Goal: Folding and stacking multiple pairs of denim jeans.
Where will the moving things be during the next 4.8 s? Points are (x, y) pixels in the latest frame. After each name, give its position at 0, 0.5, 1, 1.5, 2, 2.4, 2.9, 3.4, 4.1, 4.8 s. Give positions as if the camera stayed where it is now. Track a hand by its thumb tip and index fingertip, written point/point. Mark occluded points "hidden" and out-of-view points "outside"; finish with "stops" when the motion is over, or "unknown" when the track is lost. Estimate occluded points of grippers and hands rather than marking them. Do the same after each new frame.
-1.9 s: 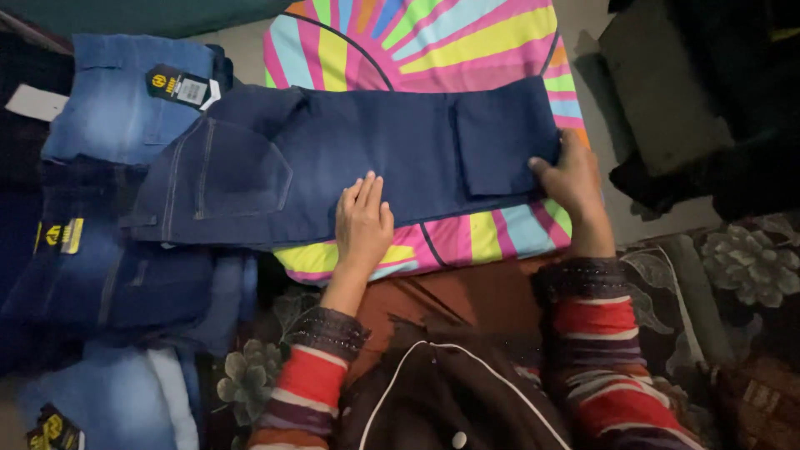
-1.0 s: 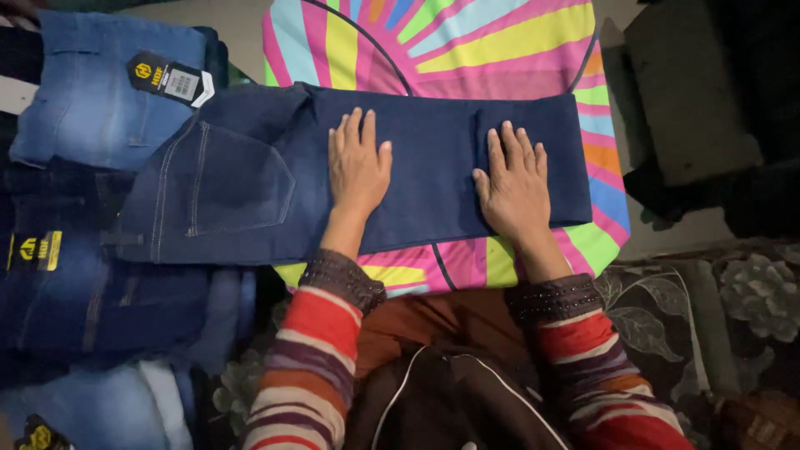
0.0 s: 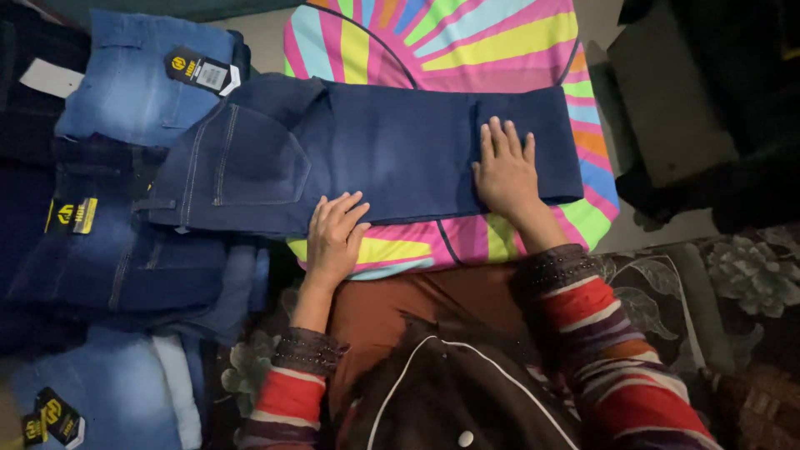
dark blue jeans with white tags: (362, 156) (358, 150) (364, 149) (371, 155) (363, 158) (389, 154) (434, 152) (407, 155) (401, 156) (408, 157)
left hand: (371, 224)/(370, 206) (374, 220)/(369, 206) (368, 221)/(367, 209) (361, 224)/(363, 213) (357, 226)/(358, 218) (357, 225)/(356, 200) (396, 226)/(401, 209) (396, 224)/(395, 206) (392, 226)/(392, 208) (408, 115)/(393, 77)
right hand: (476, 166)/(485, 127) (398, 190)/(406, 145) (358, 186)/(349, 145) (490, 153)/(501, 117) (557, 137)/(559, 143) (586, 141)/(593, 99) (623, 134)/(642, 113) (479, 183)/(473, 157) (473, 201)/(481, 170) (488, 151)/(507, 108)

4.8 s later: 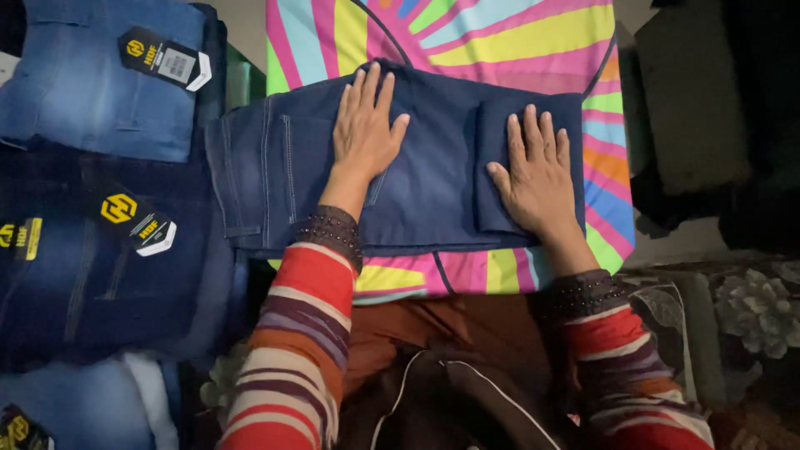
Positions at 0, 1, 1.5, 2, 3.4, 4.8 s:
left hand: (404, 116)/(388, 72) (378, 222)/(361, 185) (325, 220)/(302, 185) (321, 213)/(296, 177) (330, 169)/(314, 142) (362, 206)/(345, 175)
right hand: (491, 165)/(515, 117) (475, 163)/(500, 126) (379, 123)/(398, 82) (307, 126)/(308, 82) (388, 177)/(409, 136) (493, 198)/(492, 164)

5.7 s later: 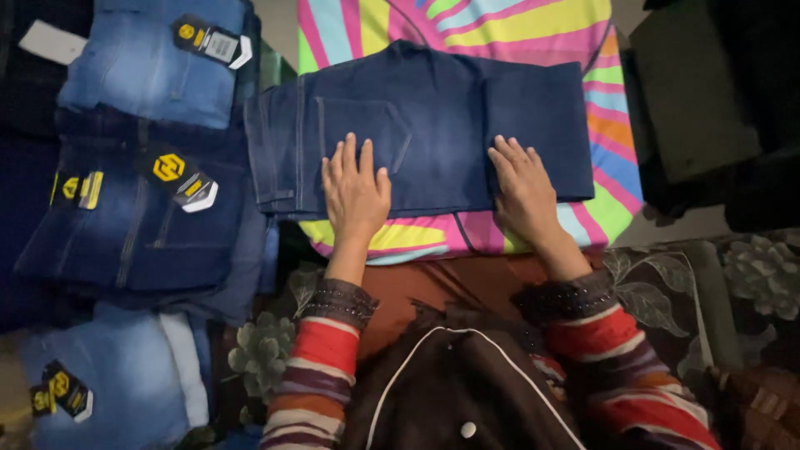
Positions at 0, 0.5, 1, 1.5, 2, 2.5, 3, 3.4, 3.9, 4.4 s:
dark blue jeans with white tags: (420, 135) (417, 136) (419, 137) (417, 133) (415, 136) (412, 133) (403, 137) (408, 135) (410, 129) (481, 120)
left hand: (384, 173)/(368, 143) (381, 173)/(365, 144) (381, 175)/(365, 145) (382, 171)/(368, 143) (383, 172)/(369, 144) (382, 173)/(366, 145) (363, 177)/(351, 152) (288, 199)/(256, 205) (319, 135)/(282, 110) (480, 151)/(480, 127)
right hand: (501, 199)/(491, 150) (484, 149)/(493, 109) (513, 162)/(522, 144) (496, 152)/(485, 126) (450, 184)/(454, 149) (443, 119)/(451, 76) (497, 140)/(505, 100) (493, 140)/(504, 102) (498, 139)/(512, 103) (572, 103)/(549, 106)

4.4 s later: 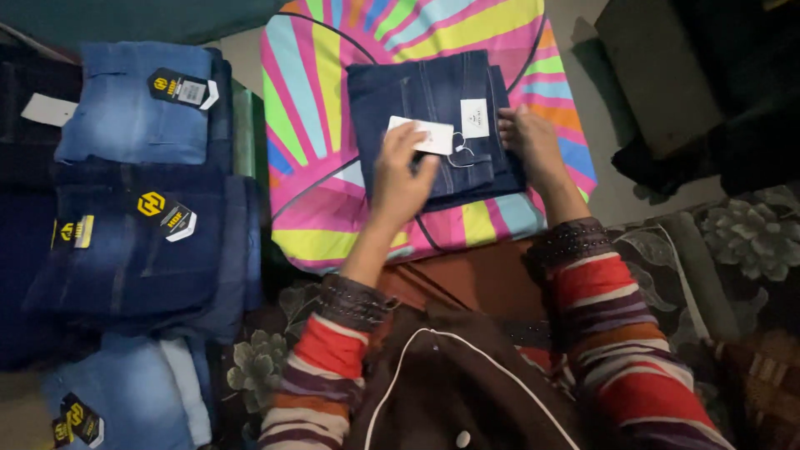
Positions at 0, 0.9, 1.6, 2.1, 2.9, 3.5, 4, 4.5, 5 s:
dark blue jeans with white tags: (435, 130) (427, 149) (425, 175) (429, 178) (445, 163) (410, 199) (203, 111) (127, 129) (158, 104)
left hand: (433, 159)/(429, 137) (376, 135)/(347, 121) (362, 204)/(359, 191) (400, 168)/(378, 132) (385, 182)/(355, 169) (329, 211)/(336, 208) (150, 176)/(148, 171) (98, 177)/(56, 185) (190, 166)/(155, 145)
right hand: (522, 103)/(503, 108) (484, 176)/(507, 123) (465, 160)/(486, 116) (436, 184)/(460, 149) (483, 190)/(515, 155) (470, 190)/(459, 176) (208, 18)/(179, 0) (110, 129)/(86, 100) (224, 217)/(222, 207)

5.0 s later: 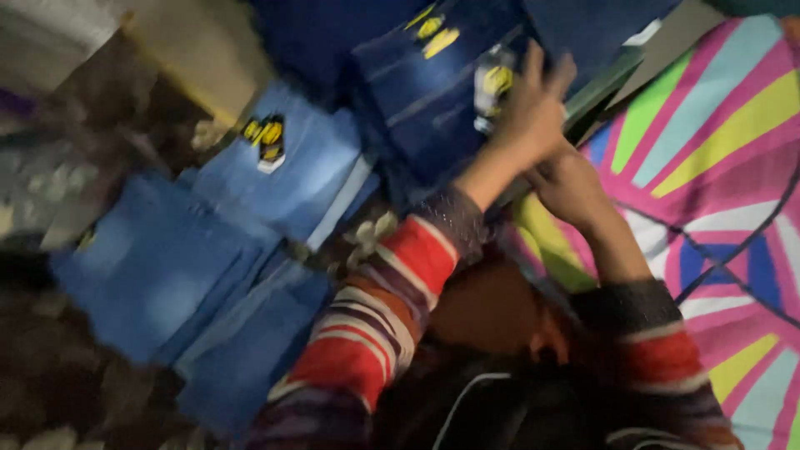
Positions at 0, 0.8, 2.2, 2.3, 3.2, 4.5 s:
medium blue distressed jeans: (250, 350) (288, 352) outside (781, 349) outside outside
left hand: (560, 101)/(572, 58) (298, 313)/(278, 284) (595, 241)/(617, 233) (557, 254)/(573, 249) (580, 282)/(595, 269) outside
right hand: (527, 170)/(531, 157) (378, 344)/(374, 329) outside (761, 422)/(782, 419) outside unknown

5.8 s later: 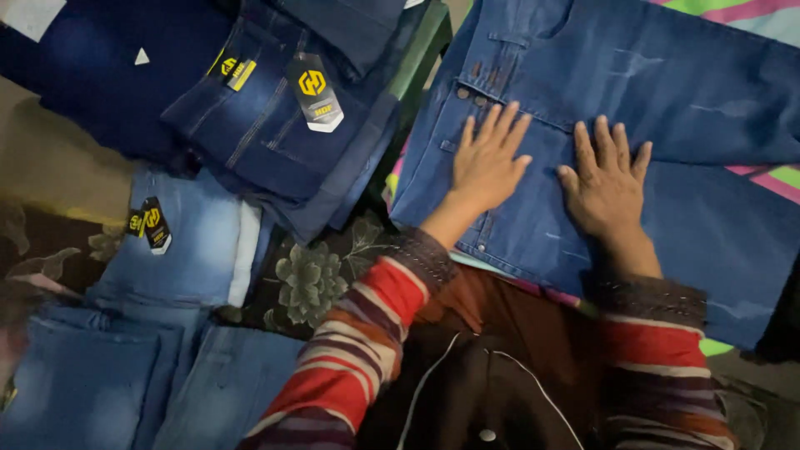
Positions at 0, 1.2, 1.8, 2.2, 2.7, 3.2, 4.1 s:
medium blue distressed jeans: (594, 144) (606, 161) (603, 165) (605, 164) (606, 164) (610, 164) (595, 159)
left hand: (527, 157)/(524, 113) (482, 178)/(471, 139) (511, 123)/(519, 75) (518, 119)/(516, 104) (504, 115)/(502, 121) (480, 120)/(492, 89) (476, 125)/(484, 94)
right hand: (562, 168)/(587, 127) (555, 154)/(590, 112) (556, 149)/(596, 117) (544, 136)/(591, 117) (543, 137)/(592, 115) (550, 137)/(593, 113) (534, 124)/(540, 127)

